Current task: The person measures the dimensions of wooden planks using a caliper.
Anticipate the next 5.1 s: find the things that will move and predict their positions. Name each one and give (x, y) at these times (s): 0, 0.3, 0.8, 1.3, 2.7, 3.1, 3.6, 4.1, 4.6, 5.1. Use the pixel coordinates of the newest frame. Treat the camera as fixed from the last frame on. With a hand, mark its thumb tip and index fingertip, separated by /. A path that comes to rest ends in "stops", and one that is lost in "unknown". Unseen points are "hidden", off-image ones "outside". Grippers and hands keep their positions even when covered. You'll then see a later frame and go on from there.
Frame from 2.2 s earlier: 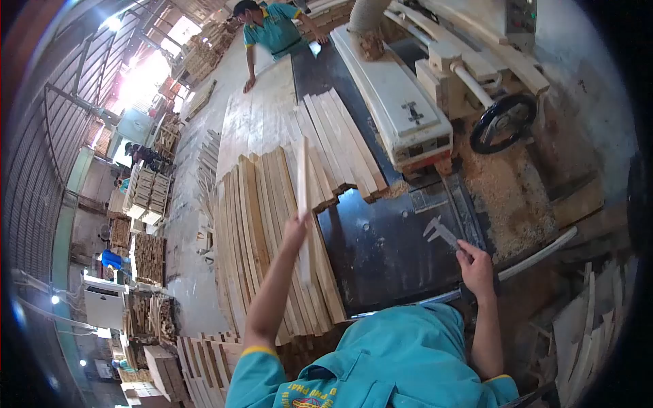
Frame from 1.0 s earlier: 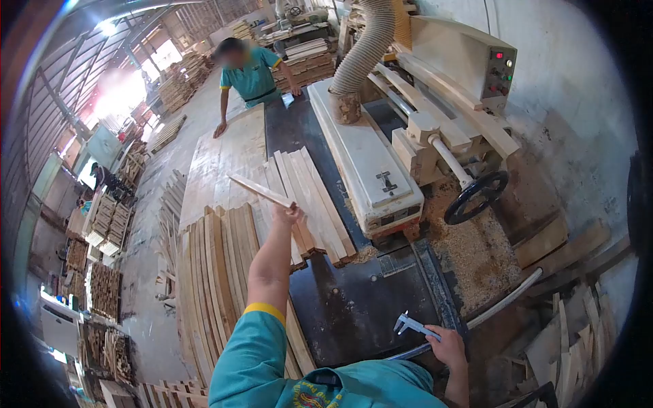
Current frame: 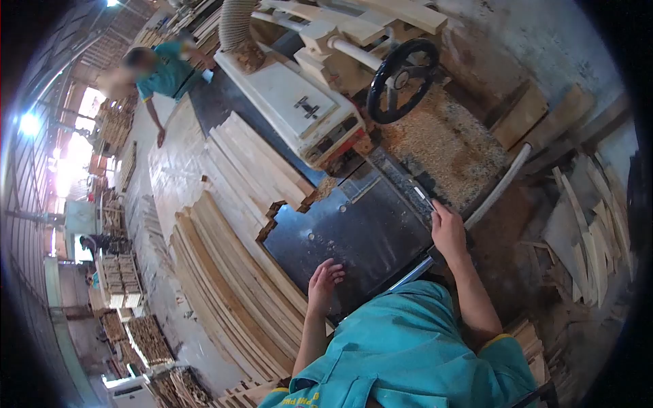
metal vernier caliper: (425, 200) (419, 195) (419, 195) (419, 195) (419, 195) (419, 195) (419, 195) (419, 195) (420, 199) (417, 185)
light wooden plank: (276, 154) (276, 154) (276, 154) (274, 153) (316, 218) (311, 233) (316, 235) (339, 261) (392, 289) (401, 292)
left hand: (323, 268)/(332, 260) (313, 225)/(313, 220) (322, 194)/(309, 186) (308, 185)/(297, 187) (333, 280)/(336, 272) (342, 302)/(340, 291) (344, 317)/(336, 305) (386, 339)/(375, 331) (434, 369)/(425, 361) (430, 368)/(418, 363)
right hand: (434, 213)/(435, 203) (426, 222)/(432, 204) (425, 225)/(431, 210) (426, 226)/(431, 213) (419, 229)/(426, 223) (420, 229)/(427, 222) (418, 229)/(426, 225) (423, 230)/(431, 226) (430, 232)/(435, 222) (434, 211)/(433, 198)

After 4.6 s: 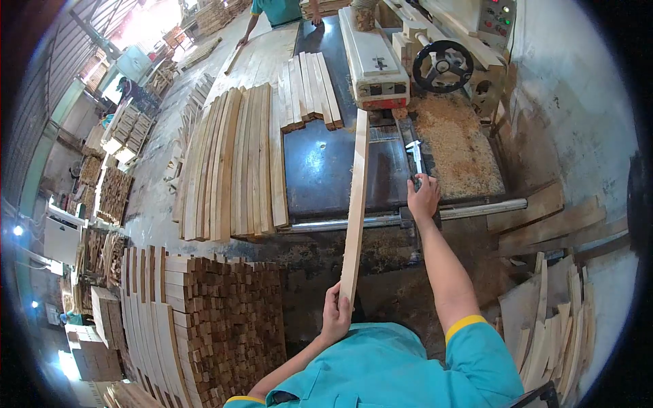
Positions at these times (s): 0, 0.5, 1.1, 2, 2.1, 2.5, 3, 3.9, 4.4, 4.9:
metal vernier caliper: (417, 163) (421, 157) (419, 205) (379, 233) (379, 233) (381, 233) (383, 227) (394, 240) (397, 242) (400, 246)
light wooden plank: (357, 207) (361, 219) (361, 216) (368, 212) (368, 212) (369, 213) (367, 212) (349, 238) (356, 238) (361, 239)
left hand: (347, 297)/(344, 283) (344, 297)/(337, 281) (347, 299)/(337, 286) (342, 313)/(334, 294) (344, 313)/(334, 294) (342, 314)/(333, 293) (341, 312)/(332, 281) (333, 297)/(341, 289) (331, 288)/(346, 286) (337, 288)/(351, 289)
right hand: (411, 181)/(419, 176) (422, 174)/(427, 165) (420, 210)/(426, 223) (387, 240)/(394, 228) (387, 240)/(394, 228) (387, 241)/(395, 230) (391, 238)/(398, 225) (398, 255)/(404, 242) (402, 257)/(407, 244) (405, 260)/(411, 248)

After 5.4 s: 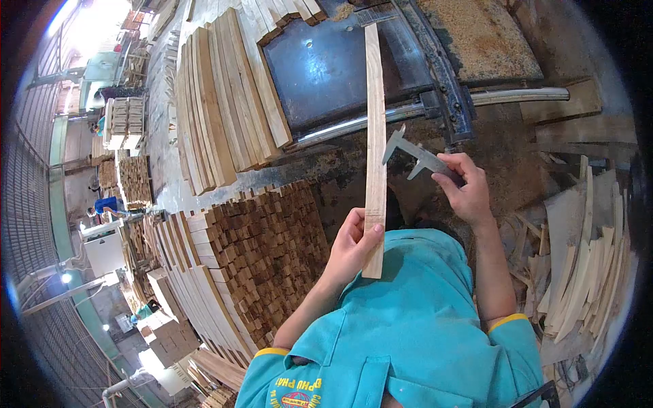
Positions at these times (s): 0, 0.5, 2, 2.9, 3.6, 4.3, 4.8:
metal vernier caliper: (424, 160) (420, 168) (408, 176) (409, 177) (415, 179) (422, 183) (426, 175)
left hand: (380, 224)/(379, 219) (385, 224)/(382, 219) (372, 222)/(401, 210) (375, 223)/(402, 209) (381, 222)/(407, 213) stops
right hand: (435, 177)/(440, 157) (431, 185)/(434, 164) (423, 190)/(440, 174) (423, 190)/(441, 176) (425, 192)/(441, 179) (429, 195)/(443, 180) (436, 190)/(452, 177)

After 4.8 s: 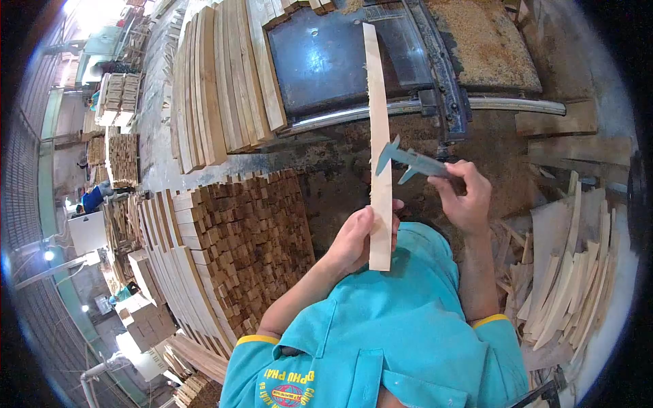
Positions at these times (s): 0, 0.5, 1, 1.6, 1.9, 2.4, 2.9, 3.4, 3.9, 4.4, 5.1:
metal vernier caliper: (420, 164) (438, 159) (438, 157) (436, 158) (436, 160) (443, 161) (445, 166) (443, 164) (439, 164) (437, 165) (430, 166)
light wooden plank: (381, 142) (364, 140) (378, 138) (380, 138) (383, 138) (385, 137) (386, 137) (377, 138) (359, 141) (366, 141) (375, 140)
left hand: (370, 204)/(399, 204) (348, 198)/(384, 206) (371, 203)/(401, 213) (379, 204)/(400, 216) (380, 204)/(399, 215) (382, 204)/(400, 215) (388, 204)/(396, 220) (373, 202)/(395, 218) (345, 197)/(381, 217) (348, 200)/(387, 215) (362, 201)/(400, 213)
right hand: (429, 180)/(446, 169) (445, 173)/(460, 167) (445, 171)/(460, 165) (444, 176)/(458, 169) (442, 175)/(458, 169) (448, 176)/(462, 171) (450, 180)/(465, 175) (448, 179)/(462, 175) (444, 179)/(457, 175) (443, 181)/(455, 176) (438, 183)/(450, 175)

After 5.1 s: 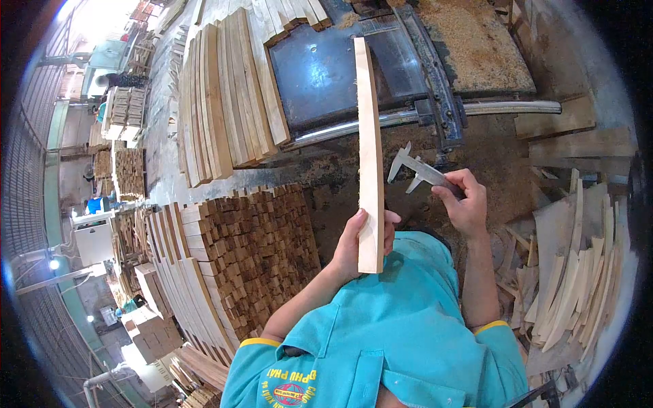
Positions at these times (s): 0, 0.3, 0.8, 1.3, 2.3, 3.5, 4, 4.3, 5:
metal vernier caliper: (425, 172) (424, 173) (416, 175) (405, 182) (395, 187) (405, 183) stops
light wooden plank: (370, 150) (370, 151) (366, 154) (374, 156) (373, 160) (382, 161) stops
left hand: (360, 208)/(397, 218) (359, 207)/(396, 215) (353, 209)/(391, 208) (362, 213)/(387, 205) (357, 216)/(386, 207) (385, 226)/(388, 211) (386, 226)/(388, 208) (386, 225)/(388, 210) (385, 223)/(379, 199)
right hand: (433, 188)/(445, 180) (431, 189)/(443, 180) (423, 189)/(434, 173) (417, 197)/(421, 176) (409, 199)/(409, 177) (417, 195)/(422, 172) stops

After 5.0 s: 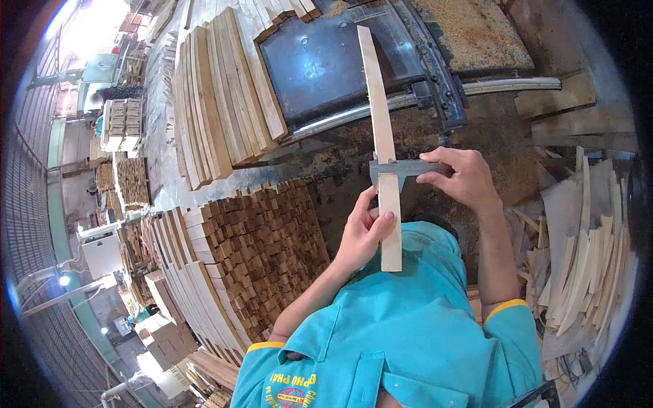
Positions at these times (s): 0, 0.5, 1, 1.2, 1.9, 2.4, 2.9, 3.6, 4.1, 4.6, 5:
metal vernier caliper: (409, 168) (411, 160) (413, 161) (414, 160) (416, 161) (416, 161) (449, 144) (474, 166) (483, 171) (493, 157) (496, 138)
light wooden plank: (384, 143) (379, 142) (379, 142) (382, 141) (385, 141) (385, 140) (388, 125) (405, 65) (413, 61) (411, 55) (402, 41)
left hand: (390, 211)/(383, 186) (380, 211)/(380, 188) (370, 205)/(391, 200) (374, 205)/(394, 198) (379, 210)/(386, 182) (378, 211)/(385, 182) (397, 200)/(384, 169) (426, 138)/(412, 111) (439, 134)/(417, 105) (447, 167)/(430, 118) (442, 141)/(421, 98)
right hand: (423, 179)/(426, 155) (422, 174)/(424, 152) (417, 176)/(431, 157) (419, 176)/(435, 161) (420, 177)/(436, 165) (421, 178)/(436, 165) (450, 157)/(464, 156) (473, 178)/(488, 179) (481, 182)/(494, 185) (492, 166)/(504, 172) (494, 145)/(506, 155)

